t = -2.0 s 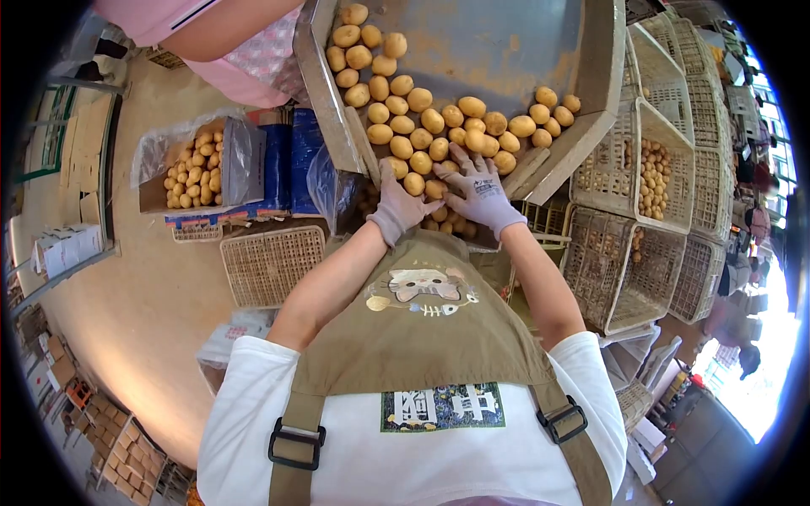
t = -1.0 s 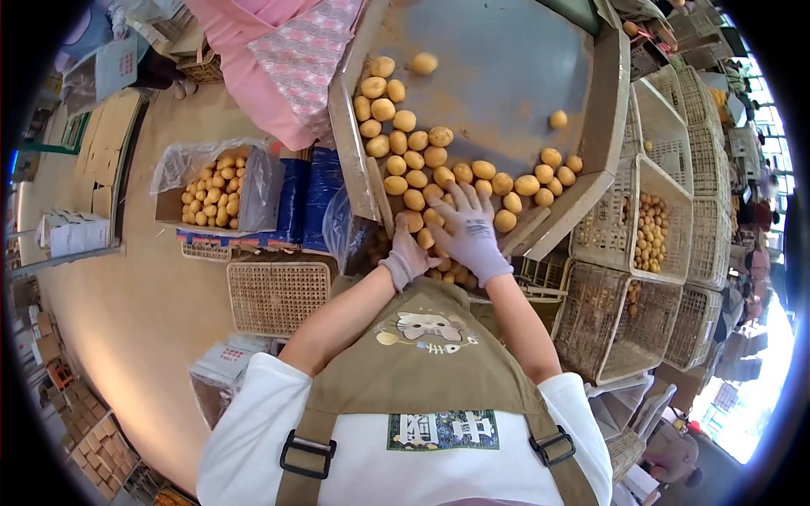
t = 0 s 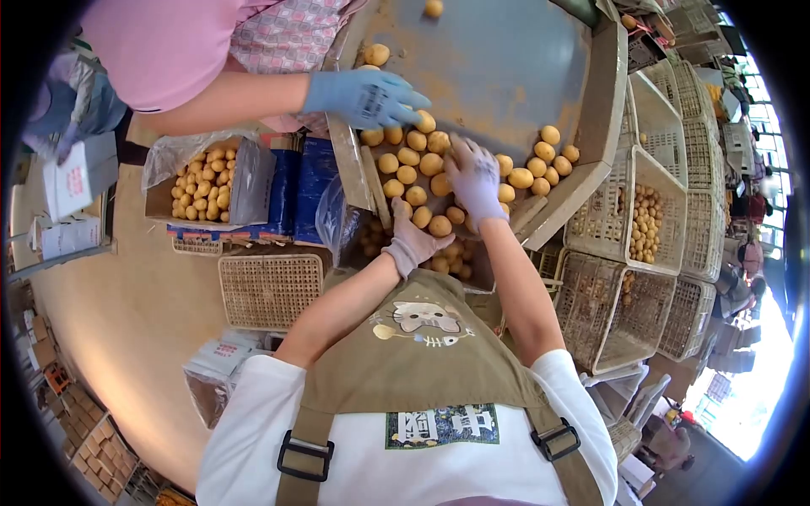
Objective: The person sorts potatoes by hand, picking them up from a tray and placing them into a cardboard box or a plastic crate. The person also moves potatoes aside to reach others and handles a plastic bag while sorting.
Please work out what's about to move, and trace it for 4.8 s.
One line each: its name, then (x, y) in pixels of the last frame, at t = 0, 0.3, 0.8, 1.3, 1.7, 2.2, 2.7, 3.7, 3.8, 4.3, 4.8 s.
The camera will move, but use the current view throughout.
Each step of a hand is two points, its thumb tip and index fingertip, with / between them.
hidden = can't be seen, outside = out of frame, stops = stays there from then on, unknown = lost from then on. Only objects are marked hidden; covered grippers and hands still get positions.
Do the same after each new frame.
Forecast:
right hand: (446, 157)/(452, 139) (443, 172)/(457, 152) (500, 185)/(512, 167) (442, 198)/(453, 173) (477, 186)/(490, 155) (446, 251)/(443, 225) (444, 251)/(440, 222) (440, 216)/(444, 186) (441, 237)/(436, 214) (439, 214)/(434, 188) (455, 255)/(448, 228)

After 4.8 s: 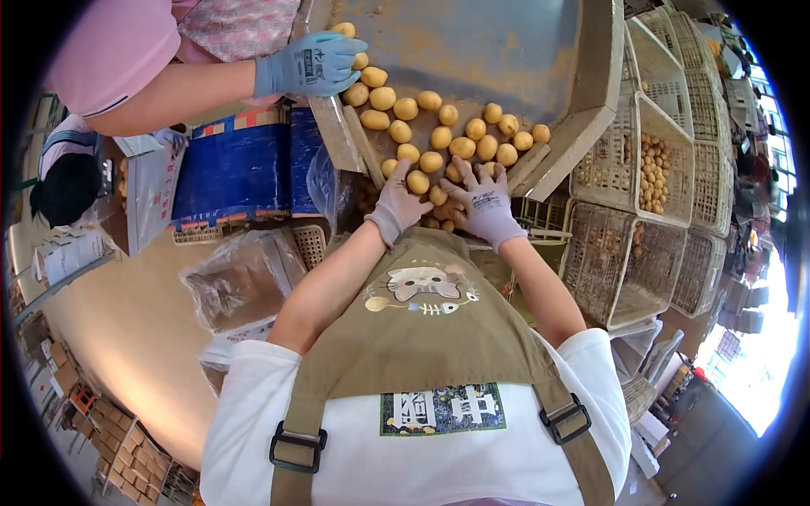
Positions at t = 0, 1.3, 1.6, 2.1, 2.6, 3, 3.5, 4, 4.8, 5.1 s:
round yellow potato: (487, 148) (504, 154) (506, 165) hidden hidden hidden hidden hidden hidden hidden
left hand: (408, 169)/(418, 163) (389, 160)/(433, 168) (387, 157)/(433, 167) (406, 171)/(415, 169) (387, 159)/(418, 159) (385, 158)/(417, 162) (385, 160)/(418, 161) (398, 164)/(420, 160) (381, 155)/(412, 160) (380, 158)/(425, 167)
right hand: (456, 211)/(445, 183) (501, 169)/(502, 140) (497, 166)/(495, 152) (454, 170)/(449, 145) (444, 190)/(439, 164) (442, 190)/(438, 167) (440, 189)/(438, 164) (443, 187)/(438, 159) (403, 143)/(391, 113) (455, 196)/(449, 154)

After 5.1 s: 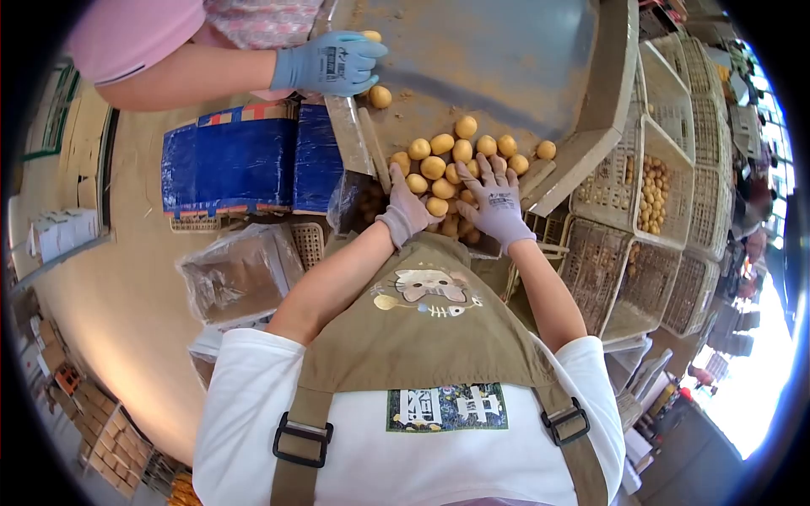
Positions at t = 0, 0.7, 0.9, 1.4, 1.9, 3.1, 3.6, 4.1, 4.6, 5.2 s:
large round yellow potato: hidden (418, 121) (418, 121) (405, 123) (471, 150) (469, 171) hidden hidden hidden hidden
oval yellow potato: hidden hidden hidden hidden hidden (572, 112) (572, 112) (553, 118) (533, 125) (575, 153)
right hand: (460, 205)/(459, 163) (459, 201)/(456, 162) (457, 191)/(458, 163) (403, 137)/(395, 121) (496, 135)/(462, 141) (499, 154)/(464, 150) (476, 167)/(475, 147) (550, 128)/(557, 120) (516, 133)/(534, 114) (554, 157)/(576, 136)

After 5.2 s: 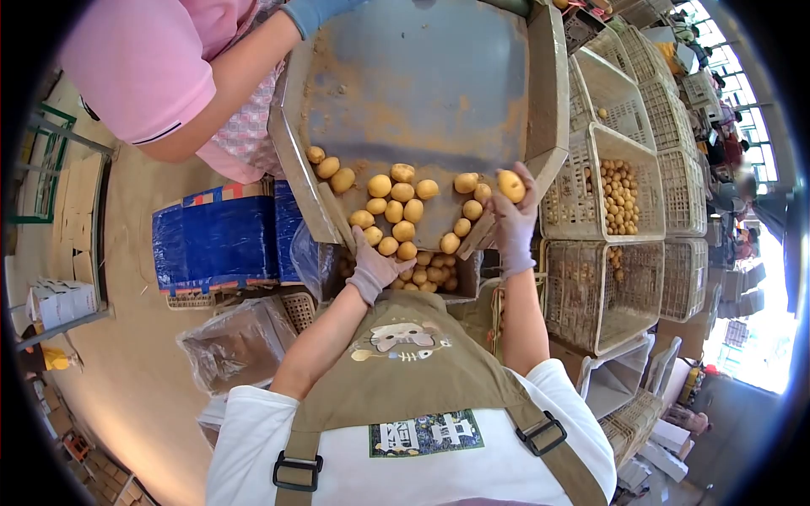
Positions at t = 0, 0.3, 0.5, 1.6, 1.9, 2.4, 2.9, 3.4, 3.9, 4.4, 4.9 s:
oval yellow potato: (510, 186) (514, 209) (500, 197) hidden hidden hidden hidden hidden hidden hidden hidden
lumpy blemished potato: hidden hidden hidden (386, 229) (397, 215) hidden hidden hidden hidden hidden hidden
right hand: (496, 193)/(514, 168) (540, 191)/(515, 191) (522, 186)/(499, 174) (408, 245)/(402, 220) (404, 209)/(397, 193) (717, 146)/(732, 136) (442, 245)/(437, 223) (384, 246)/(373, 225) (339, 189)/(326, 174) (361, 180)/(362, 164) (550, 169)/(552, 154)

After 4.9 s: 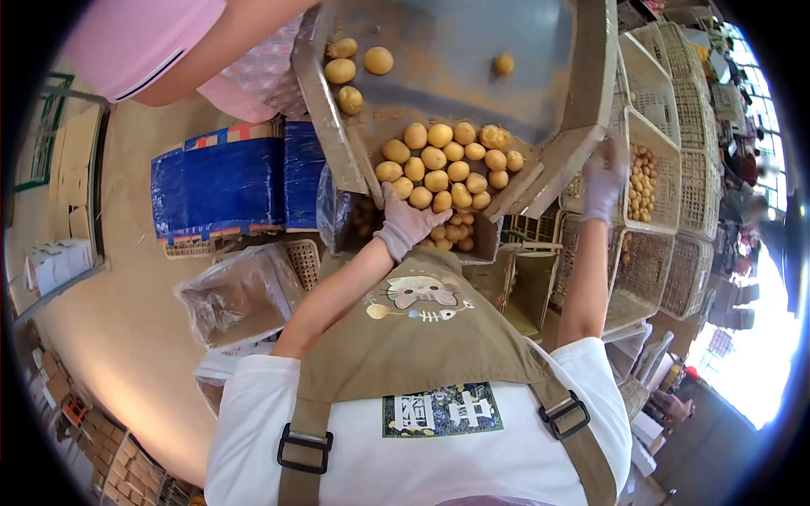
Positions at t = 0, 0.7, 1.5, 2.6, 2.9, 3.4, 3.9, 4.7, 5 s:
yellow potato: hidden hidden (354, 111) (354, 111) (354, 111) (371, 135) (519, 138) hidden hidden
right hand: (595, 146)/(599, 132) (514, 156)/(516, 145) (491, 185)/(493, 167) (523, 182)/(510, 139) (521, 160)/(491, 144) (387, 140)/(378, 115) (510, 154)/(504, 137) (491, 152)/(496, 137) (513, 170)/(520, 153)

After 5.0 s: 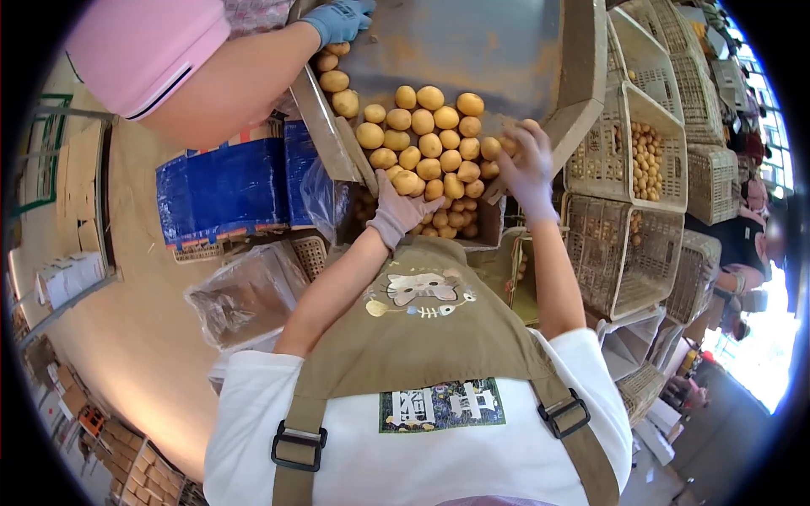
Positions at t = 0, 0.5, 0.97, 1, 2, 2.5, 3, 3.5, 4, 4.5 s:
pair of brownish potatoes: hidden (326, 56) (326, 56) (326, 56) (350, 97) (520, 179) hidden hidden hidden hidden
right hand: (505, 148)/(511, 130) (477, 204)/(478, 186) (448, 178)/(447, 154) (453, 169)/(453, 147) (341, 97)/(343, 74) (549, 163)/(520, 160) (499, 183)/(501, 163) (396, 130)/(392, 114) (444, 194)/(443, 174) (445, 188)/(443, 164)

